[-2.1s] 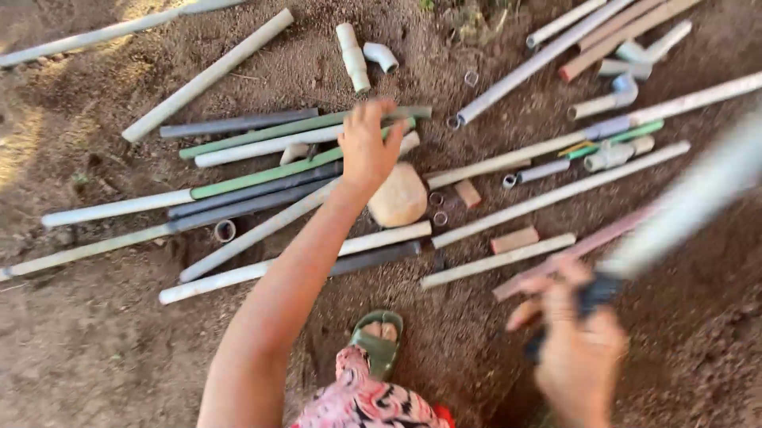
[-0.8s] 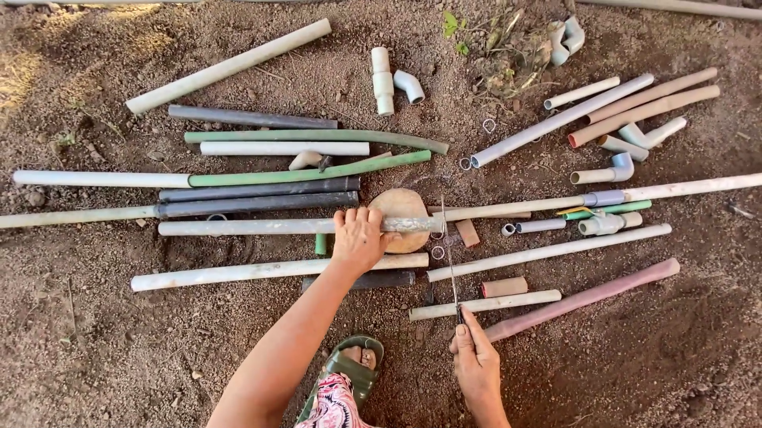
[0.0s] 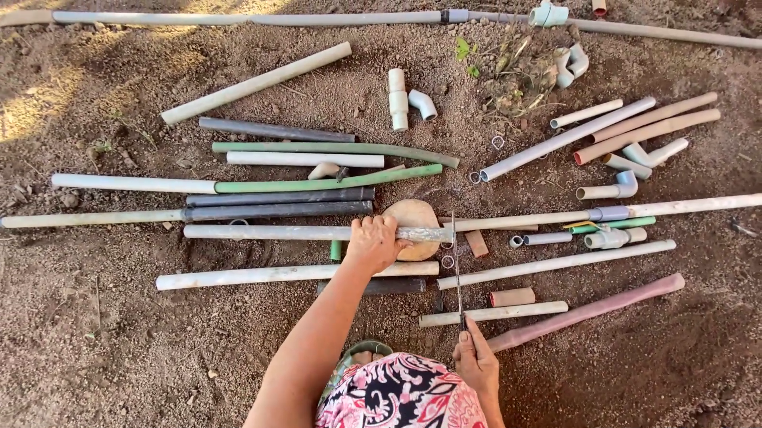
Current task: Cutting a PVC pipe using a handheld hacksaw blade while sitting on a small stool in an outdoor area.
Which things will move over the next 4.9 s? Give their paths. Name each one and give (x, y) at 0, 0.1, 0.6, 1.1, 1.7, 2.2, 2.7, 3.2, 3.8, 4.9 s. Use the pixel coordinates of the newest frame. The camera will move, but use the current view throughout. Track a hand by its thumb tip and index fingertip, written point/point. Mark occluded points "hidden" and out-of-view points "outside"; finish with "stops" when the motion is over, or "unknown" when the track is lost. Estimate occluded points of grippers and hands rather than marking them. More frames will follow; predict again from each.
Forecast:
black-handled hand saw: (457, 273) (456, 272) (454, 231) (455, 252) (456, 281) (452, 231) (456, 260) (456, 280) (455, 251) (455, 236)
right hand: (464, 342)/(470, 317) (463, 336)/(470, 310) (454, 289)/(462, 273) (456, 310)/(464, 290) (458, 343)/(465, 320) (453, 287)/(459, 270) (458, 321)/(466, 301) (456, 337)/(464, 315) (455, 314)/(462, 295) (456, 295)/(461, 279)

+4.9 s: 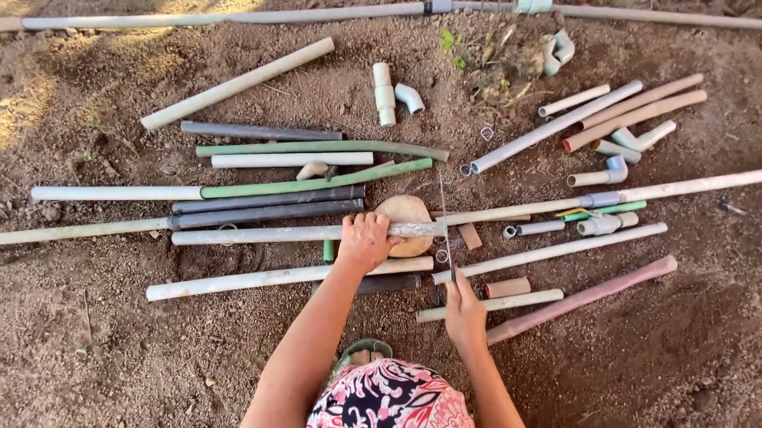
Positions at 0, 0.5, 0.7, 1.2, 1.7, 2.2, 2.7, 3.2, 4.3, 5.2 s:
black-handled hand saw: (446, 229) (452, 273) (448, 245) (450, 274) (445, 229) (443, 215) (449, 252) (452, 269) (452, 259) (452, 212)
right hand: (450, 289)/(455, 273) (456, 332)/(464, 310) (453, 308)/(460, 288) (453, 333)/(461, 312) (449, 297)/(455, 278) (445, 276)/(451, 256) (453, 309)/(461, 290) (455, 330)/(462, 308) (459, 323)/(467, 303) (460, 267)/(461, 258)

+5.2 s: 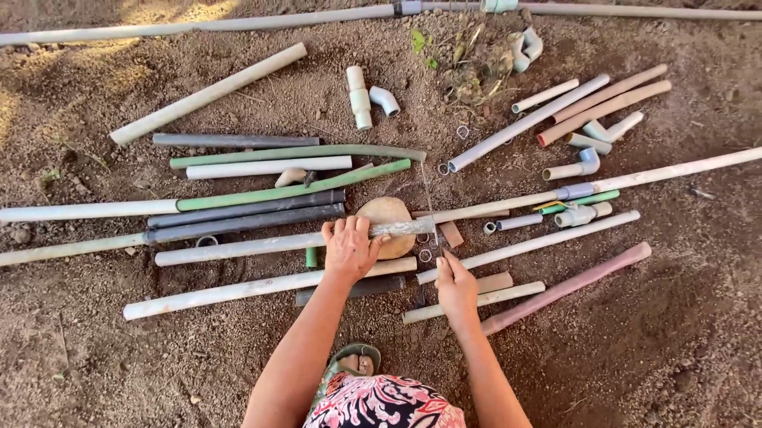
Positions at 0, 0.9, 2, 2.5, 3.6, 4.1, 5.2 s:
black-handled hand saw: (431, 212) (434, 226) (440, 259) (436, 241) (441, 266) (431, 210) (443, 272)
right hand: (441, 265)/(442, 257) (441, 285)/(447, 268) (447, 319)/(451, 306) (442, 308)/(447, 291) (450, 325)/(454, 307) (435, 259)/(438, 250) (452, 336)/(457, 317)

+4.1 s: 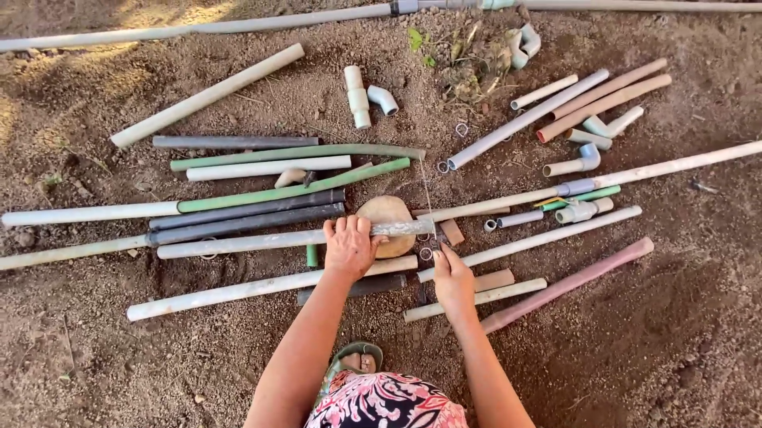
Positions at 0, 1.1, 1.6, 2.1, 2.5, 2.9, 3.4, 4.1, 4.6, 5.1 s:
black-handled hand saw: (430, 207) (444, 269) (433, 223) (433, 220) (438, 246) (433, 219) (445, 272) (435, 237) (430, 216) (442, 222)
right hand: (434, 256)/(438, 247) (453, 333)/(458, 314) (436, 275)/(442, 266) (435, 271)/(439, 262) (445, 306)/(451, 291) (442, 270)/(446, 258) (453, 329)/(458, 309) (437, 296)/(442, 283) (436, 267)/(438, 256) (449, 281)/(454, 261)

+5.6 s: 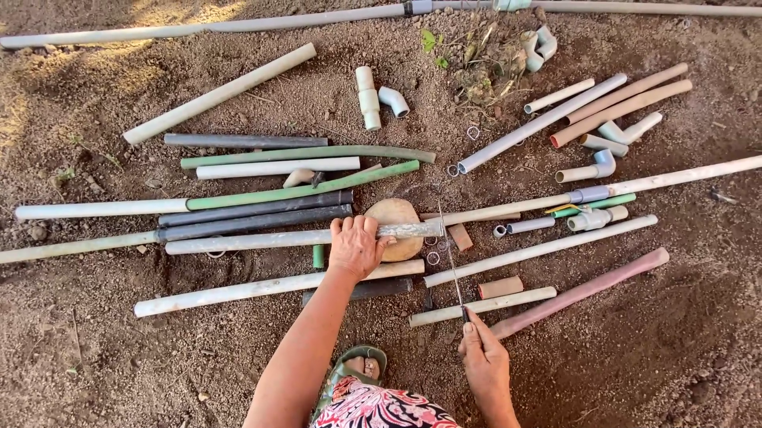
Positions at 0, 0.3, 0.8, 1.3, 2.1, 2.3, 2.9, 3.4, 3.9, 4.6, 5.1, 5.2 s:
black-handled hand saw: (452, 264) (450, 265) (451, 264) (451, 273) (454, 278) (455, 278) (445, 242) (441, 222) (440, 215) (441, 213) (443, 243) (447, 245)
right hand: (468, 331)/(469, 309) (466, 333)/(468, 312) (468, 336)/(469, 315) (466, 341)/(468, 319) (471, 345)/(472, 324) (472, 345)/(473, 323) (457, 295)/(455, 285) (450, 273)/(449, 266) (447, 269)/(446, 259) (443, 270)/(446, 257) (448, 305)/(453, 287) (453, 309)/(459, 290)

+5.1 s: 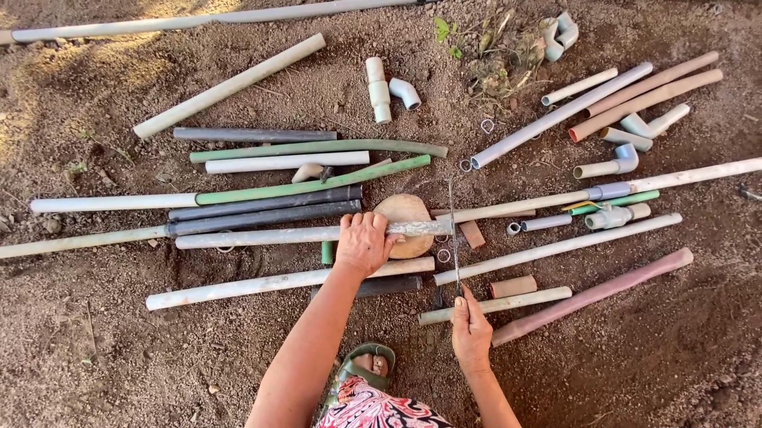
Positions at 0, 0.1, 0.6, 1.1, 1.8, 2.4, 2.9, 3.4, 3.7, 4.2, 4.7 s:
black-handled hand saw: (455, 241) (459, 243) (461, 259) (461, 259) (451, 211) (461, 253) (460, 262) (451, 213) (451, 208) (461, 274) (448, 201)
right hand: (459, 305)/(464, 287) (464, 309)/(470, 290) (475, 324)/(476, 305) (472, 323)/(474, 304) (456, 260)/(456, 252) (474, 319)/(478, 299) (474, 333)/(477, 309) (460, 259)/(458, 252) (460, 263)/(459, 254) (474, 338)/(475, 323) (454, 253)/(457, 240)

